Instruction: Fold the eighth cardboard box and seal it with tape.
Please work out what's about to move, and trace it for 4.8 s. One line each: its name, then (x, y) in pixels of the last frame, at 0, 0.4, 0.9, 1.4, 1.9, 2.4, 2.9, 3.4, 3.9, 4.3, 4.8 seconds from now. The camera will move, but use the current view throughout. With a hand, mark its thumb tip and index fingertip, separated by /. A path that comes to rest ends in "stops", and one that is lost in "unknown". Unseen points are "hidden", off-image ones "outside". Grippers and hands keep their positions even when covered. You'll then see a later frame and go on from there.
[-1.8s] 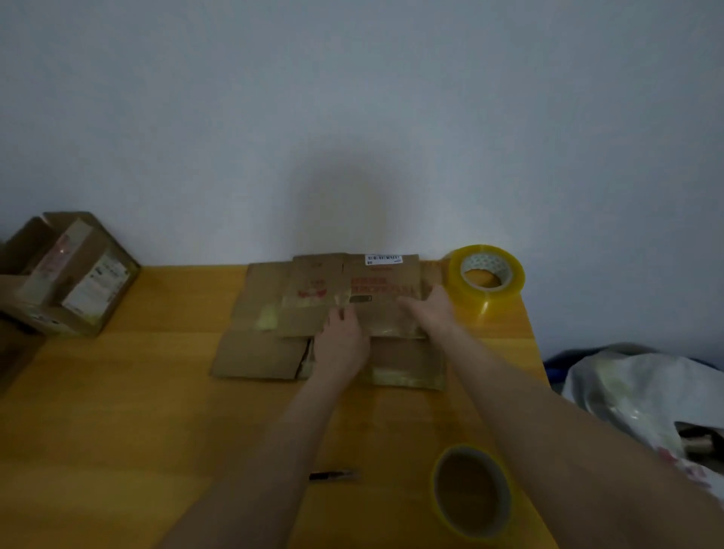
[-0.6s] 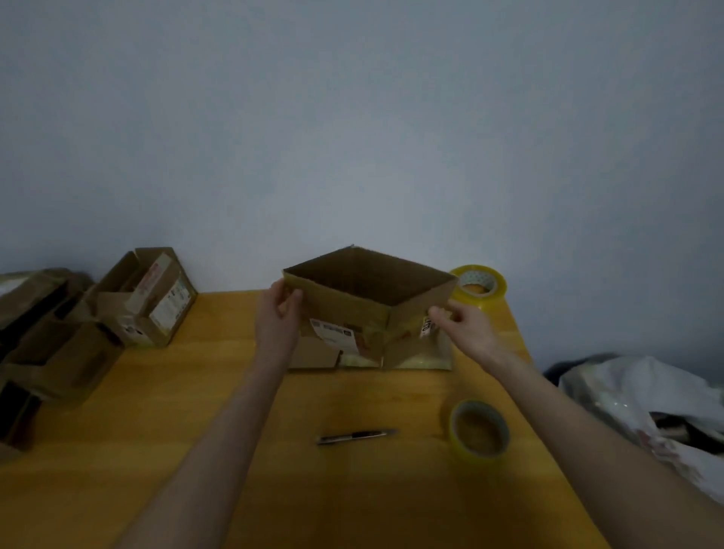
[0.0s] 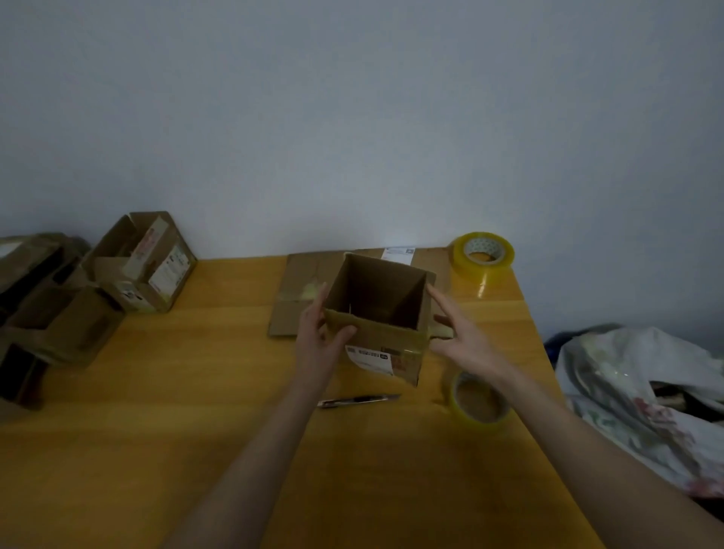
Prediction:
small brown cardboard box: (379, 317) (393, 329) (390, 333) (389, 340) (396, 349) (406, 357) (399, 357) (389, 355) stops
thin yellow tape roll: (480, 398) (480, 398) (480, 398) (480, 398) (480, 398) (476, 394) (412, 309) (393, 312) (399, 312) (419, 311) (424, 330)
left hand: (351, 327)/(328, 283) (350, 350)/(355, 344) (354, 330)/(343, 323) (385, 359)/(361, 299) (381, 367)/(369, 309) (383, 364)/(376, 304) (376, 369)/(377, 310) (362, 299)/(361, 309) (348, 305)/(352, 321) (321, 318)/(323, 334) (346, 329)/(349, 339)
right hand: (423, 342)/(424, 283) (417, 361)/(410, 314) (409, 343)/(442, 299) (396, 360)/(415, 307) (408, 370)/(422, 310) (472, 418)/(483, 421) (406, 287)/(417, 305) (375, 314)/(389, 313) (378, 315)/(383, 276) (389, 308)/(397, 278) (395, 325)/(407, 298)

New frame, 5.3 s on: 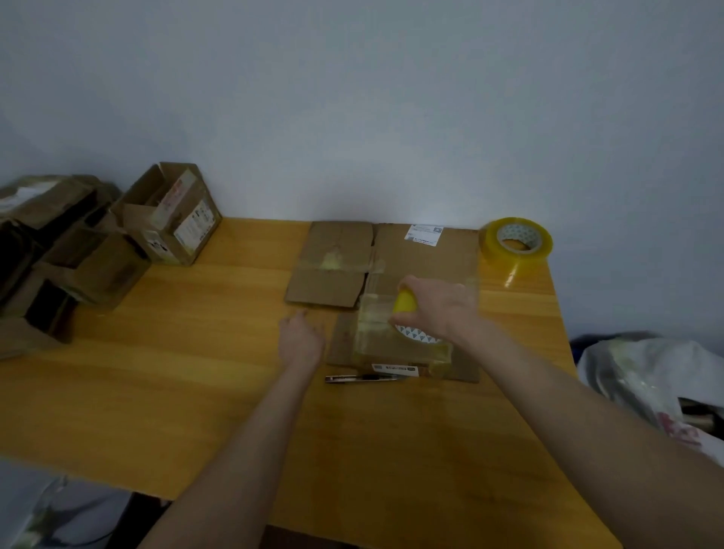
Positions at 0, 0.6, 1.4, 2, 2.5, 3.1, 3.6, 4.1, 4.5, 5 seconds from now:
small brown cardboard box: (402, 340) (421, 341) (429, 338) (393, 336) (395, 339) (387, 340) (387, 340) (393, 335) (378, 333) (382, 334)
thin yellow tape roll: (419, 316) (428, 311) (501, 324) (467, 350) (490, 356) (479, 361) (478, 360) (484, 365) (484, 362) (494, 369)
utility knife: (363, 378) (363, 378) (363, 378) (363, 378) (363, 378) (362, 385) (362, 390) (427, 324) (417, 334) (419, 330)
left hand: (320, 323)/(304, 308) (408, 355)/(385, 301) (394, 357)/(392, 305) (422, 365)/(416, 311) (433, 360)/(425, 316) (351, 364)/(348, 354) (351, 394)/(356, 383) (444, 347)/(422, 328) (423, 350)/(409, 335) (408, 344)/(410, 336)
right hand: (384, 310)/(399, 281) (416, 319)/(419, 285) (465, 301)/(485, 312) (443, 329)/(453, 343) (463, 335)/(473, 328) (456, 333)/(454, 333) (454, 332)/(452, 332) (465, 335)/(463, 323) (463, 337)/(467, 328) (472, 334)/(472, 338)

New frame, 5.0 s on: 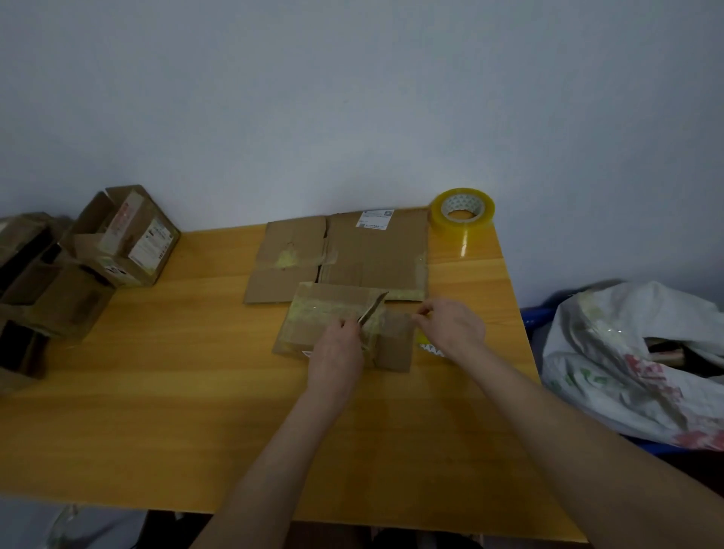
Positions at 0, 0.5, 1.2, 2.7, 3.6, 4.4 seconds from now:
small brown cardboard box: (337, 321) (338, 322) (338, 322) (338, 322) (337, 324) (356, 289)
thin yellow tape roll: (439, 337) (435, 343) (443, 330) (437, 317) (466, 354) (466, 354)
utility knife: (368, 312) (383, 329) hidden (366, 371) stops
left hand: (351, 327)/(355, 319) (364, 338)/(378, 323) (368, 344)/(382, 333) (377, 272)/(378, 270) (298, 308)/(306, 311) (338, 293)/(318, 267)
right hand: (415, 308)/(418, 312) (416, 313)/(416, 321) (428, 290)/(428, 299) (429, 314)/(431, 285) (360, 307)/(383, 296) (371, 285)/(391, 303)

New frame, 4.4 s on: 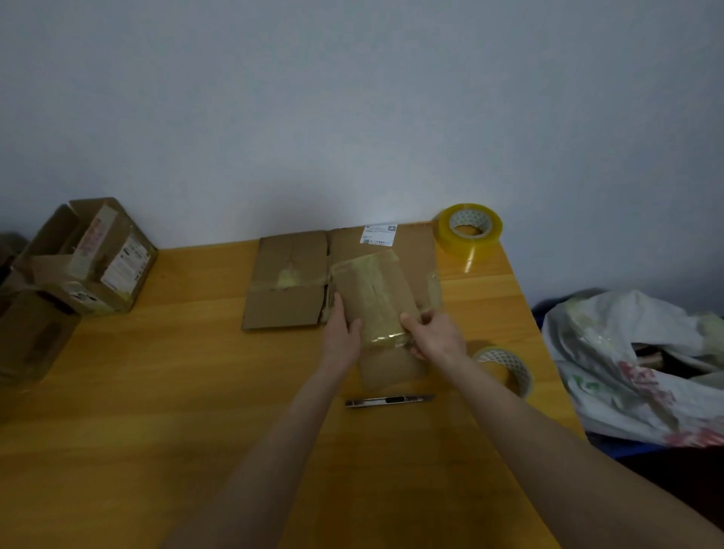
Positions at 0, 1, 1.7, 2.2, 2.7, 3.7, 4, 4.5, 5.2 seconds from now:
small brown cardboard box: (376, 311) (372, 311) (403, 354) stops
thin yellow tape roll: (499, 375) (474, 348) (397, 286) (425, 268) (427, 251) (430, 278) (425, 270) (418, 271) (411, 273)
left hand: (358, 317)/(333, 289) (370, 332)/(370, 283) (373, 263)/(376, 246) (386, 262)/(382, 255) (405, 262)/(407, 271) (416, 297)/(414, 239) (417, 273)/(402, 234) (425, 269)/(409, 240) (398, 267)/(401, 271)
right hand: (396, 308)/(412, 325) (465, 355)/(467, 359) (409, 309)/(389, 280) (434, 242)/(425, 248) (431, 245)/(425, 238) (437, 285)/(436, 276) (429, 288)/(429, 284) (420, 283)/(419, 279) (430, 275)/(437, 264)

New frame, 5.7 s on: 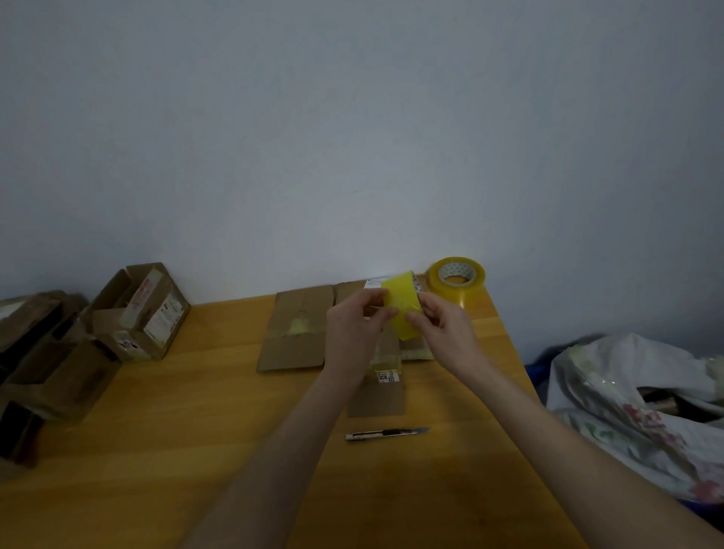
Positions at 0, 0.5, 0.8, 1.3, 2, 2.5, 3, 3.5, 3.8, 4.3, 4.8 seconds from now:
left hand: (394, 309)/(387, 291) (385, 301)/(384, 304) (393, 303)/(390, 293) (395, 307)/(392, 305) (393, 306)/(390, 295) (395, 309)/(391, 308) (384, 298)/(386, 297) (388, 299)/(389, 304) (395, 299)/(391, 275) (381, 290)/(381, 288) (375, 289)/(378, 297)
right hand: (404, 310)/(407, 313) (410, 312)/(415, 318) (411, 309)/(413, 315) (413, 312)/(419, 324) (413, 306)/(410, 306) (412, 304)/(412, 306) (412, 308)/(413, 308) (417, 308)/(415, 315) (410, 305)/(405, 301) (408, 316)/(394, 291) (410, 320)/(394, 301)

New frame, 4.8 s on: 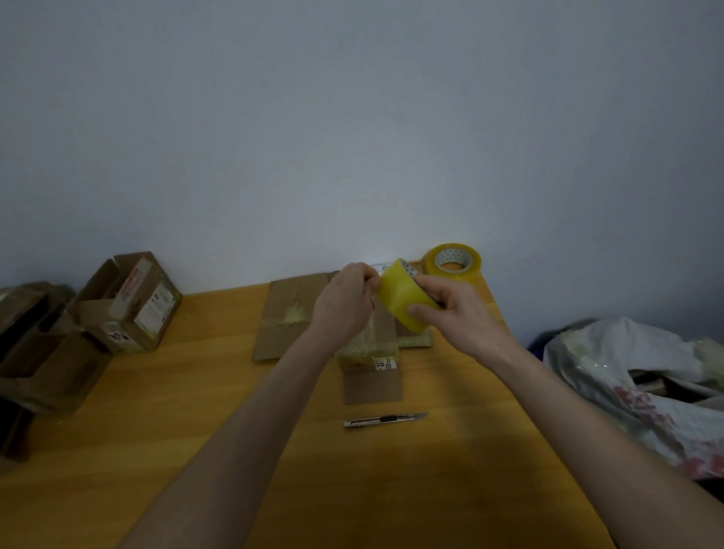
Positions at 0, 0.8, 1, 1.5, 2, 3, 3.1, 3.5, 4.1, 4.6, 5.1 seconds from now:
small brown cardboard box: (371, 350) (371, 350) (371, 350) (371, 350) (371, 350) (371, 350) (371, 350) (371, 333) (366, 327) stops
thin yellow tape roll: (406, 295) (412, 308) (415, 308) (400, 336) (417, 362) (427, 351) (425, 351) (414, 345) (428, 346) (441, 336) (435, 336)
left hand: (372, 276)/(375, 284) (377, 290)/(379, 296) (374, 294)/(373, 293) (367, 312)/(366, 321) (322, 332)/(327, 343) (314, 351)/(318, 357) (316, 353)/(319, 359) (332, 343)/(326, 334) (361, 362)/(384, 325) (358, 367)/(383, 332) (403, 415)/(395, 397)
right hand: (408, 306)/(392, 287) (408, 296)/(401, 292) (406, 293)/(405, 294) (408, 337)/(415, 344) (410, 358)/(415, 362) (408, 335)/(416, 328) (407, 336)/(415, 330) (398, 332)/(407, 328) (415, 349)/(423, 336) (424, 329)/(433, 323) (421, 328)/(417, 322)

